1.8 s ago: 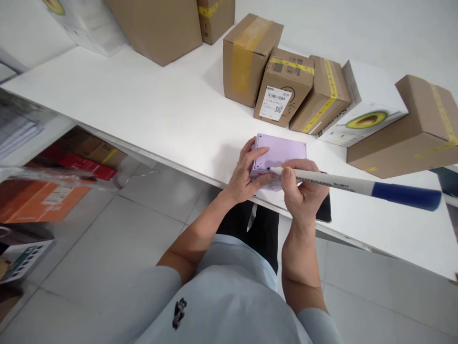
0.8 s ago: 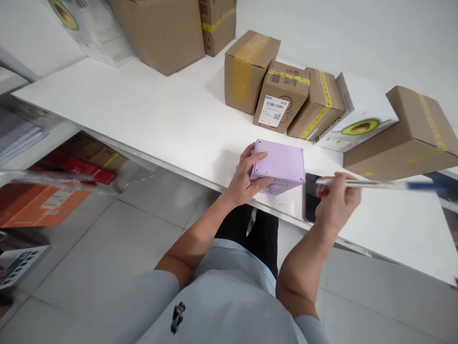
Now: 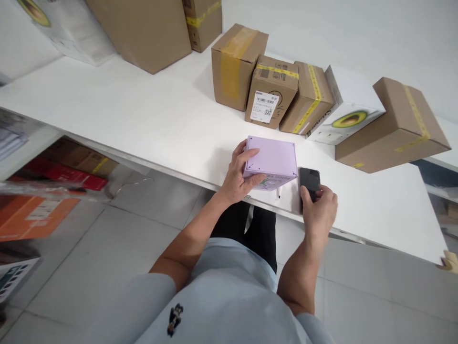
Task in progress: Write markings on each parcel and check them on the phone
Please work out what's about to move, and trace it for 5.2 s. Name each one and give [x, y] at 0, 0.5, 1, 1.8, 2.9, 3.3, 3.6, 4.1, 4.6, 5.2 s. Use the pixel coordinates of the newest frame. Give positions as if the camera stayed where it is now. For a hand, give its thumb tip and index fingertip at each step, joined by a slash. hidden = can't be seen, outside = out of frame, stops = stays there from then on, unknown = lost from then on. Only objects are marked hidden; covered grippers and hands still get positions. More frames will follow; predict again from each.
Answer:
small lilac box: [270, 162] [272, 163] [276, 154] [281, 141] stops
black smartphone: [310, 187] [312, 189] [318, 203] [266, 223] [275, 226] [286, 228] [287, 226] [291, 222] [285, 216] [276, 229]
left hand: [262, 179]/[256, 151] [262, 179]/[256, 151] [266, 161]/[260, 131] [250, 225]/[260, 211] [242, 210]/[255, 202] [245, 208]/[258, 201] [239, 199]/[252, 192] [241, 194]/[254, 187] [240, 190]/[252, 186] [240, 188]/[254, 184]
right hand: [301, 188]/[317, 186] [297, 197]/[325, 194] [304, 206]/[335, 199] [247, 229]/[278, 206] [280, 218]/[277, 211] [285, 218]/[285, 212] [282, 210]/[284, 203] [279, 207]/[284, 199] [276, 206]/[283, 197] [280, 204]/[284, 195]

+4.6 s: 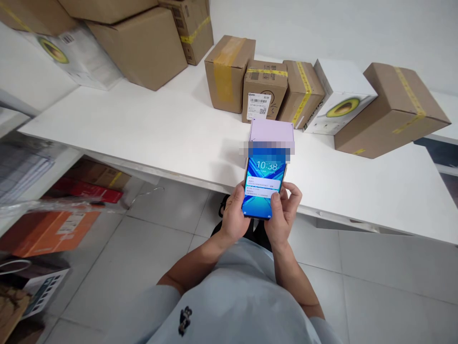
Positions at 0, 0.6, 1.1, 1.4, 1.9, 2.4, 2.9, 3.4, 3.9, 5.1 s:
black smartphone: [264, 183] [264, 182] [263, 181] [264, 180] [263, 181] [263, 181] [264, 180] [264, 180] [265, 181] [290, 185]
left hand: [241, 183]/[253, 179] [241, 181]/[254, 177] [242, 181]/[254, 176] [242, 181]/[254, 176] [241, 180]/[254, 176] [241, 181]/[255, 176] [242, 180]/[255, 176] [242, 181]/[256, 177] [244, 181]/[257, 177] [277, 197]/[282, 185]
right hand: [275, 194]/[282, 186] [279, 192]/[283, 185] [278, 191]/[282, 183] [280, 192]/[282, 183] [280, 191]/[282, 182] [281, 190]/[282, 183] [281, 190]/[281, 183] [281, 190]/[282, 183] [281, 191]/[283, 184] [262, 215]/[288, 180]

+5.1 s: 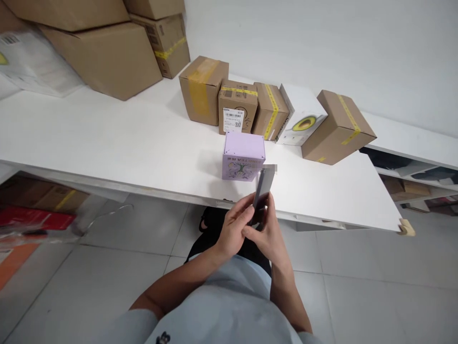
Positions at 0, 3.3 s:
black smartphone: [263, 193] [319, 188]
left hand: [252, 205]/[257, 194] [234, 174]/[225, 138]
right hand: [240, 225]/[263, 189] [262, 176]/[263, 172]

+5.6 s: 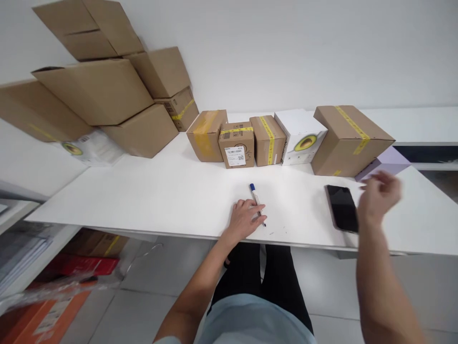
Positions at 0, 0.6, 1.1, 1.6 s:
white marker with blue cap: [256, 202] [279, 189] [284, 191] [284, 191]
long cardboard box with wide yellow tape: [207, 135] [208, 132] [200, 137] [179, 194]
left hand: [265, 216]/[264, 207] [214, 137]/[205, 129] [202, 143]/[190, 137] [183, 228]/[136, 204]

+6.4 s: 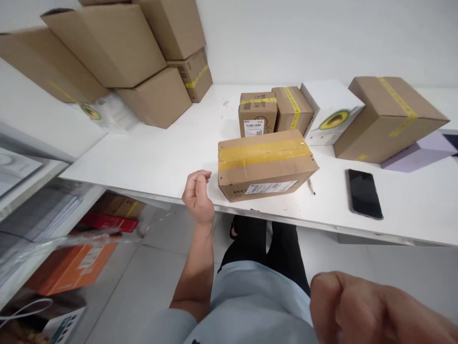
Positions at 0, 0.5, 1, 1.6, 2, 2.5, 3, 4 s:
long cardboard box with wide yellow tape: [265, 165] [262, 164] [246, 163] [274, 176] [276, 175] [270, 169] [268, 168] [255, 171]
left hand: [199, 176]/[209, 174] [216, 172]/[217, 162] [204, 180]/[203, 161] [214, 185]/[223, 184] [216, 186]/[226, 181] [223, 191]/[221, 179] [223, 191]/[222, 180] [210, 188]/[207, 173]

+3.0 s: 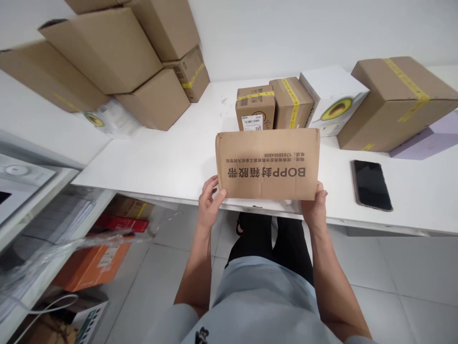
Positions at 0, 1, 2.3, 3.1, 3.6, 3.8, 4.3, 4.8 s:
white marker with blue cap: [317, 172] [317, 172] [317, 172] [305, 164] [343, 179] [327, 171] [307, 171] [308, 161]
long cardboard box with wide yellow tape: [268, 164] [254, 168] [250, 160] [242, 150] [238, 148] stops
left hand: [224, 190]/[222, 179] [210, 187]/[207, 172] [238, 189]/[226, 164] [260, 186]/[258, 166] [262, 186]/[265, 173] [263, 186]/[265, 175] [264, 184]/[262, 175] [257, 176]/[254, 172]
right hand: [326, 189]/[305, 181] [293, 196]/[293, 180] [292, 186]/[307, 163] [308, 172]/[311, 175] [319, 166]/[318, 159] [296, 164]/[299, 161] [277, 167]/[275, 164] [284, 158]/[281, 160]

